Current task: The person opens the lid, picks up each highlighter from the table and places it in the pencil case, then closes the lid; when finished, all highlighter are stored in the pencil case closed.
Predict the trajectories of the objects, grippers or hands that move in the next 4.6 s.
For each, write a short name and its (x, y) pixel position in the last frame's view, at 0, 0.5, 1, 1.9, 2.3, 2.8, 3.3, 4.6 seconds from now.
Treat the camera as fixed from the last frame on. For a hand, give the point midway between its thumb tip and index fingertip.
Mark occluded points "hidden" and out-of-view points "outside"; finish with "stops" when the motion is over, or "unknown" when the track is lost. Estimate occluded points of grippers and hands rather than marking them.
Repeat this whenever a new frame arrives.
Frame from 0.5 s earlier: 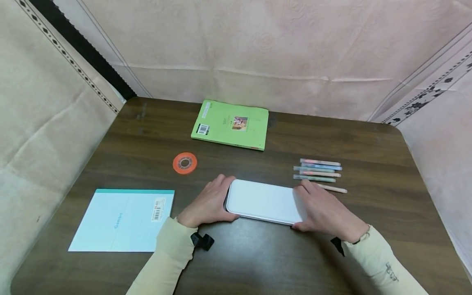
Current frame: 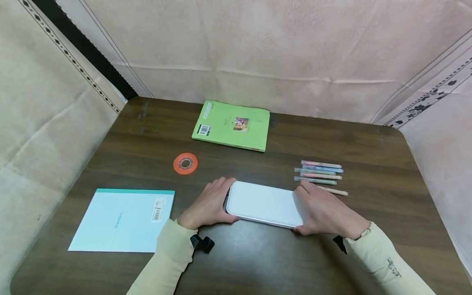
white plastic pencil case: (265, 204) (267, 206) (267, 205) (269, 191) stops
pink highlighter: (322, 164) (322, 164) (322, 164) (322, 164) (322, 164) (322, 164) (321, 165) (325, 152)
right hand: (295, 216) (295, 216) (300, 201) (303, 166) (319, 161) (340, 163) (335, 166) (342, 159)

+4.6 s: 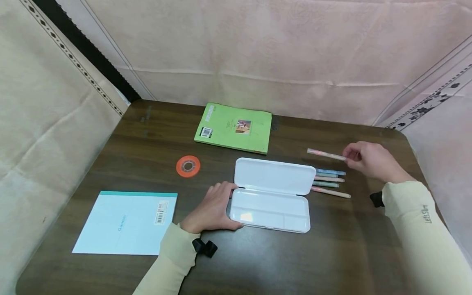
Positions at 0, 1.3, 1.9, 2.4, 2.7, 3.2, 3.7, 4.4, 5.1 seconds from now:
pink highlighter: (327, 155) (283, 194) (277, 196) stops
right hand: (344, 161) (297, 198) (291, 204) (296, 197) (310, 186) (335, 166) (339, 163) (340, 173) (346, 173)

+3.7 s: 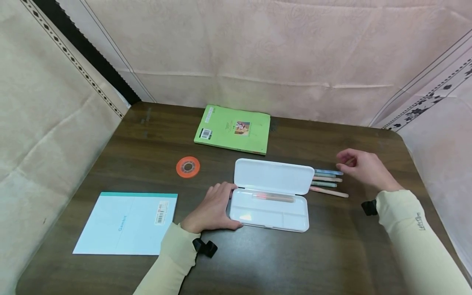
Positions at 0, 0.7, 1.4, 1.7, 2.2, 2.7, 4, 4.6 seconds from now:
blue highlighter: (324, 171) (324, 171) (327, 167) (332, 162) (324, 156) (301, 176) (275, 209) (275, 209)
right hand: (336, 163) (338, 173) (343, 172) (349, 168) (344, 163) (318, 179) (293, 202) (309, 185)

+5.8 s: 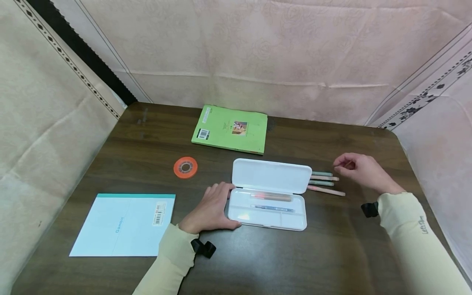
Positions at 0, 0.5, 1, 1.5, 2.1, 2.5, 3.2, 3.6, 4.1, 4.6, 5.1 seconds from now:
teal highlighter: (315, 173) (315, 173) (316, 173) (310, 167) (317, 164) (321, 157) (301, 165) (289, 176) (281, 189) (274, 199) (273, 202)
right hand: (333, 168) (330, 173) (326, 174) (325, 173) (333, 170) (340, 165) (320, 170) (309, 181) (299, 193) (291, 202) (291, 200)

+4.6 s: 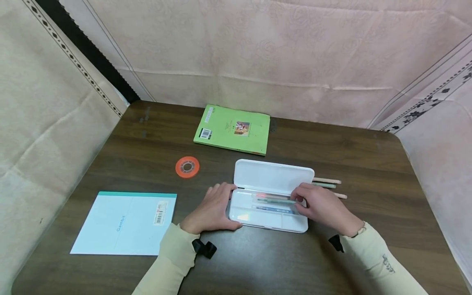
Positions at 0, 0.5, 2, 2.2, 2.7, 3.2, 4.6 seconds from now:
peach highlighter: (322, 180) (322, 180) (322, 180) (322, 180) (322, 180) (322, 179) (327, 162)
right hand: (293, 204) (293, 202) (335, 174) (338, 174) (338, 180) (337, 182) (346, 169)

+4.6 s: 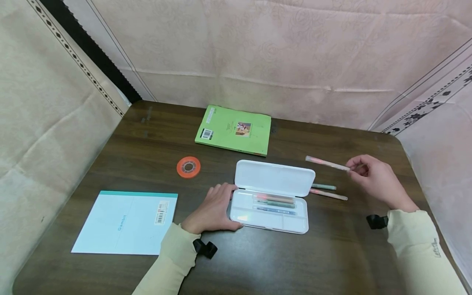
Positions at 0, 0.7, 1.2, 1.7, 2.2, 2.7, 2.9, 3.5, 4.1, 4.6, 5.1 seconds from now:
peach highlighter: (328, 163) (301, 180) (290, 193) (284, 197) stops
right hand: (347, 170) (319, 182) (310, 194) (304, 200) (303, 199) (301, 202) (302, 201) (323, 185) (332, 180) (331, 185) (329, 188)

